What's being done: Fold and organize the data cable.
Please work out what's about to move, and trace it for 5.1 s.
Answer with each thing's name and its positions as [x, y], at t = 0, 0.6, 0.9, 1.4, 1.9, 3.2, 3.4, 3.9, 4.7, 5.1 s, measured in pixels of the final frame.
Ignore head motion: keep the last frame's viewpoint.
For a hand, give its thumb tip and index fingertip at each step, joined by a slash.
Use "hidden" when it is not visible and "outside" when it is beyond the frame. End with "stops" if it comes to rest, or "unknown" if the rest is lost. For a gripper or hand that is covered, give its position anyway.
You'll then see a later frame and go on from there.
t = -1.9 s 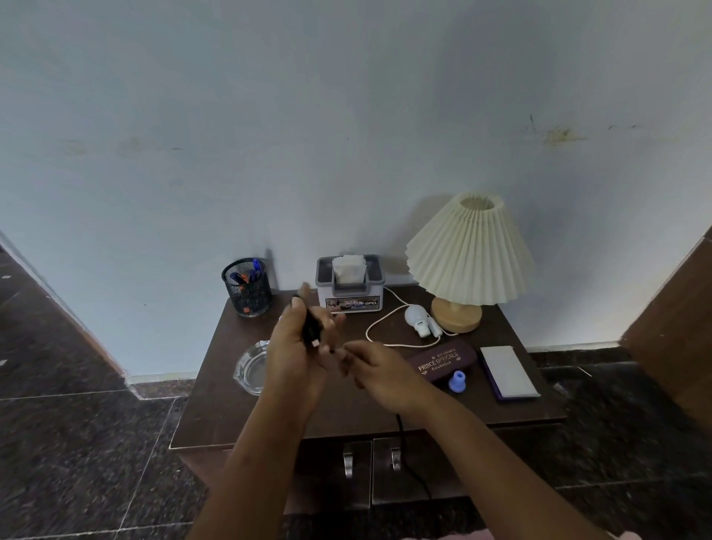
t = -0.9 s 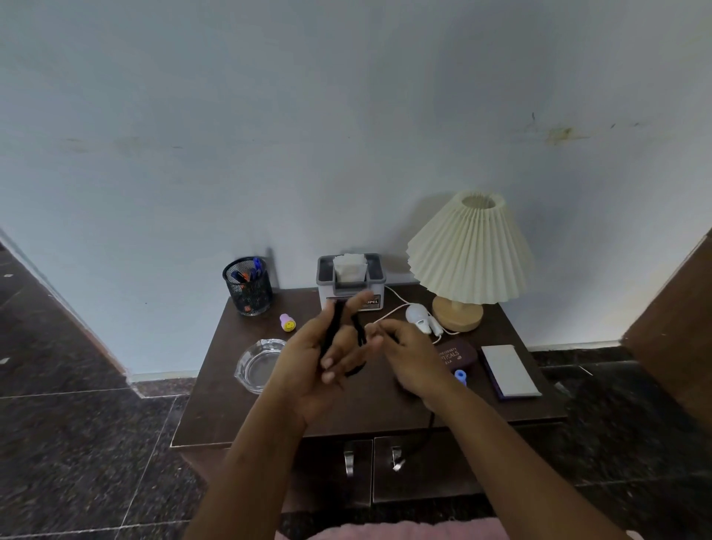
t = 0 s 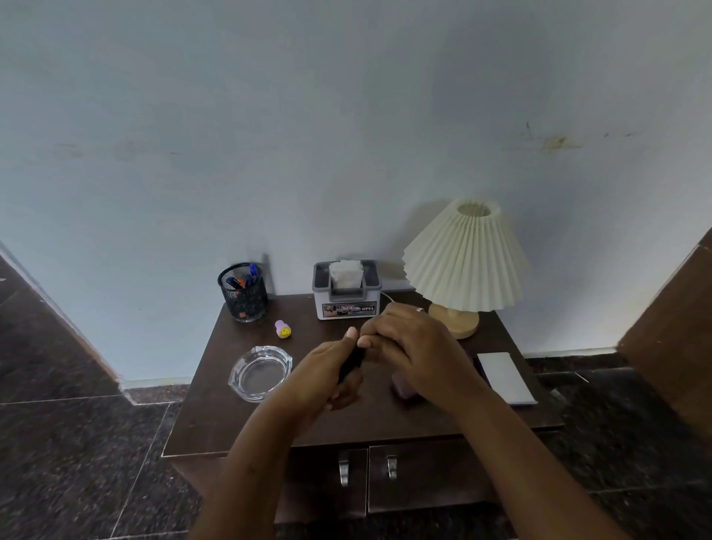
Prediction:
black data cable: [352, 361] [358, 354] [346, 347] [343, 356] [344, 357] [367, 364] [356, 354] [352, 345] [361, 352] [353, 335]
left hand: [360, 326]/[376, 369] [339, 307]/[351, 352] [329, 305]/[338, 349] [334, 308]/[332, 355] [329, 304]/[331, 348] [355, 325]/[362, 351] [341, 316]/[356, 327] [337, 315]/[355, 326] [358, 346]/[359, 338] [338, 326]/[345, 325]
right hand: [359, 336]/[359, 337] [351, 335]/[339, 341] [345, 344]/[333, 336] [344, 365]/[342, 354] [351, 339]/[351, 318] [353, 349]/[345, 354] [352, 357]/[338, 347] [358, 361]/[356, 315] [352, 346]/[347, 318] [388, 303]/[361, 305]

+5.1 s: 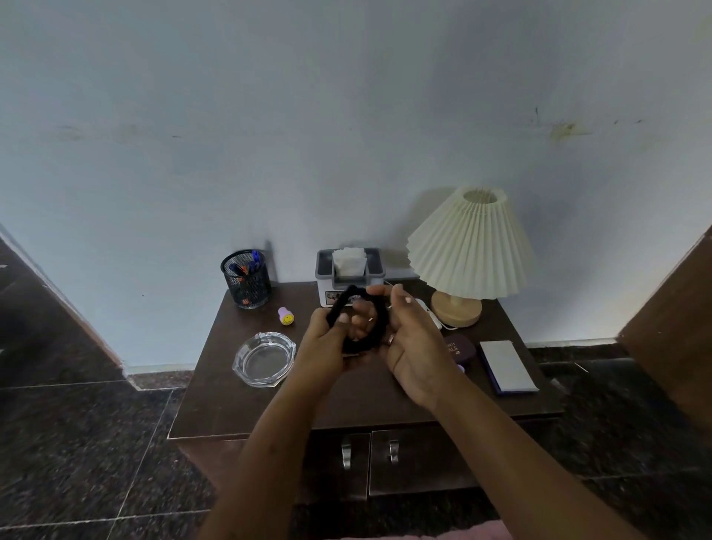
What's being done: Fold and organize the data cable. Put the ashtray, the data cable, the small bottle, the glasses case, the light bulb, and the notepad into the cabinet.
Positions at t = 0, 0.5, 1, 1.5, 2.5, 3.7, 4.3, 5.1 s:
black data cable: [358, 321] [345, 330] [355, 350] [357, 360] stops
brown cabinet door: [429, 461] [429, 461] [429, 461] [429, 461] [470, 465] outside outside outside
brown cabinet door: [311, 468] [311, 468] [311, 468] [311, 468] [311, 468] [311, 468] [311, 468] outside
left hand: [343, 312]/[350, 312] [339, 323]/[340, 325] [336, 364]/[335, 342] [346, 380]/[346, 360] [365, 430]/[333, 397] outside outside [356, 480]/[366, 466]
right hand: [394, 289]/[367, 291] [362, 328]/[365, 315] [374, 358]/[361, 353] [373, 375]/[364, 363] [407, 473]/[404, 443] outside outside/[603, 495] [398, 466]/[399, 433]

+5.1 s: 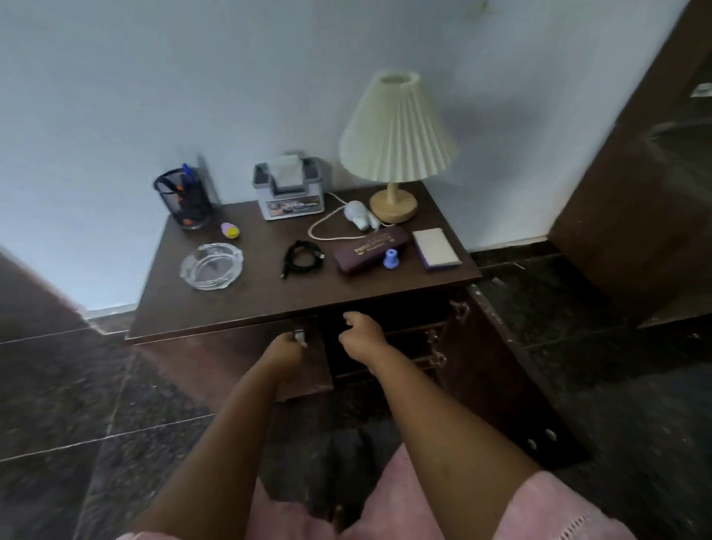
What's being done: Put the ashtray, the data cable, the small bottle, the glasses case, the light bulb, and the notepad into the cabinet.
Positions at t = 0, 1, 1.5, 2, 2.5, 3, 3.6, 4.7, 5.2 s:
clear glass ashtray: [211, 266] [211, 266] [211, 266] [211, 266] [211, 266] [216, 267] [194, 368] [225, 348] [213, 345]
brown cabinet door: [234, 364] [187, 409] [120, 459] [119, 462] stops
left hand: [306, 349]/[314, 339] [210, 450]/[209, 447] unknown
right hand: [342, 335]/[344, 314] [220, 487]/[226, 486] [115, 466]/[53, 443] [102, 468]/[69, 432] [226, 313]/[236, 284] [236, 266]/[246, 258] [223, 362]/[217, 359] [243, 342]/[251, 338] [249, 368]/[254, 343]

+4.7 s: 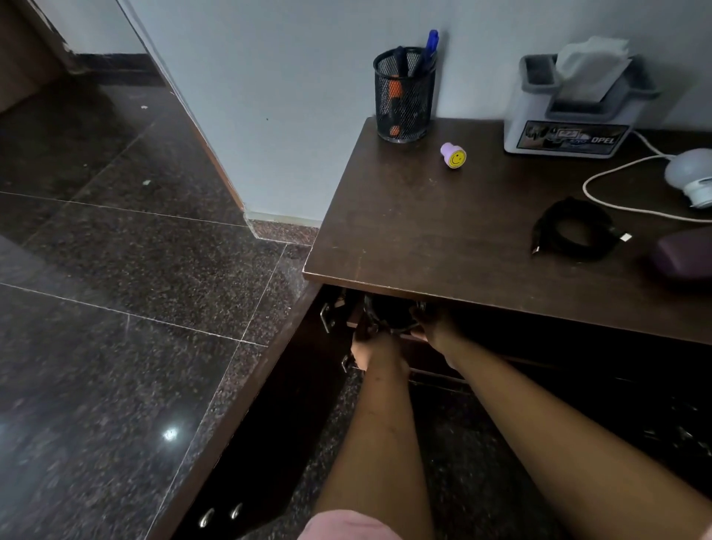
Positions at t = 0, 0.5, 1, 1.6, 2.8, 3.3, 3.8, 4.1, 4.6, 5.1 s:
black data cable: [576, 230] [576, 230] [576, 230] [526, 270] [446, 333] [445, 326] [468, 335] [468, 335] hidden hidden
left hand: [385, 328]/[372, 313] [385, 338]/[379, 332] [459, 310]/[467, 294] [447, 317]/[448, 319] [427, 334]/[419, 328] unknown
right hand: [413, 313]/[418, 308] [424, 357]/[429, 321] [574, 286]/[569, 243] [539, 285]/[543, 272] [468, 336]/[456, 317] [472, 343]/[459, 317] [504, 351]/[486, 341] [569, 393]/[539, 384] outside outside

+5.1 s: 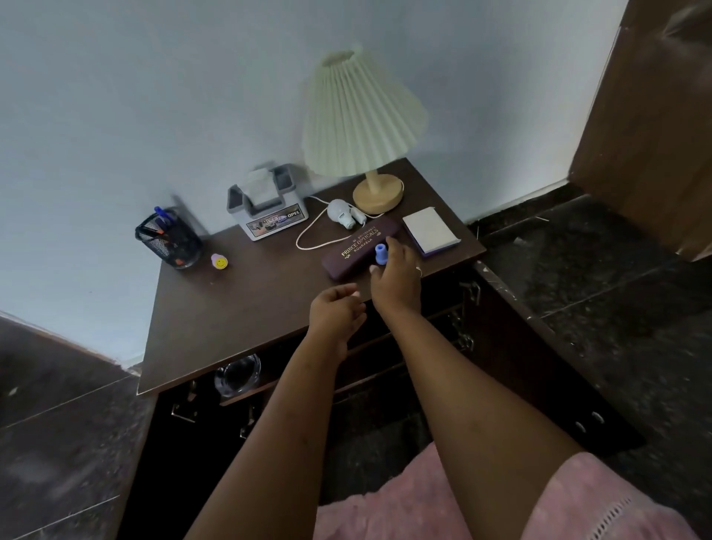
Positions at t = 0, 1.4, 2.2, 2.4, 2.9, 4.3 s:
small blue bottle: [382, 254] [218, 315] [257, 375] [271, 397] [303, 369] [326, 347]
small pink smiley bottle: [219, 262] [219, 262] [293, 352] [319, 359] [338, 345] [339, 340]
left hand: [359, 295]/[359, 287] [216, 309]/[205, 313] [263, 375]/[253, 371] [274, 395]/[267, 392] [308, 369]/[300, 363] [325, 349]/[317, 341]
right hand: [376, 265]/[389, 237] [220, 277]/[213, 254] [280, 352]/[284, 354] [311, 362]/[311, 357] [334, 342]/[334, 341] [336, 343]/[337, 336]

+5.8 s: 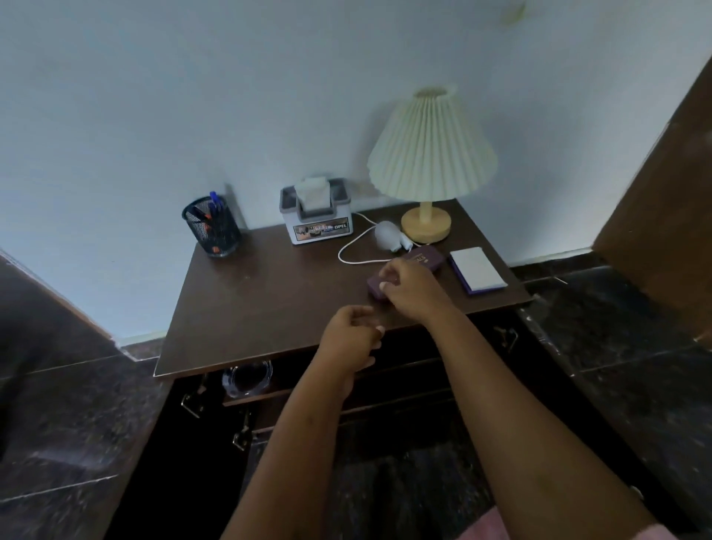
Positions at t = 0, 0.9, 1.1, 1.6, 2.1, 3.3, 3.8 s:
maroon glasses case: [406, 273] [411, 280] [368, 285] [335, 390] [414, 349] [473, 336] hidden
left hand: [379, 329]/[376, 312] [370, 318]/[377, 322] [353, 295]/[377, 301] [326, 386]/[329, 397] [412, 372]/[417, 359] [437, 369]/[437, 361] [359, 297]/[369, 299]
right hand: [380, 283]/[378, 277] [401, 295]/[424, 267] [359, 315]/[397, 273] [324, 427]/[321, 402] [404, 366]/[431, 355] [463, 348]/[479, 344] [381, 336]/[385, 349]

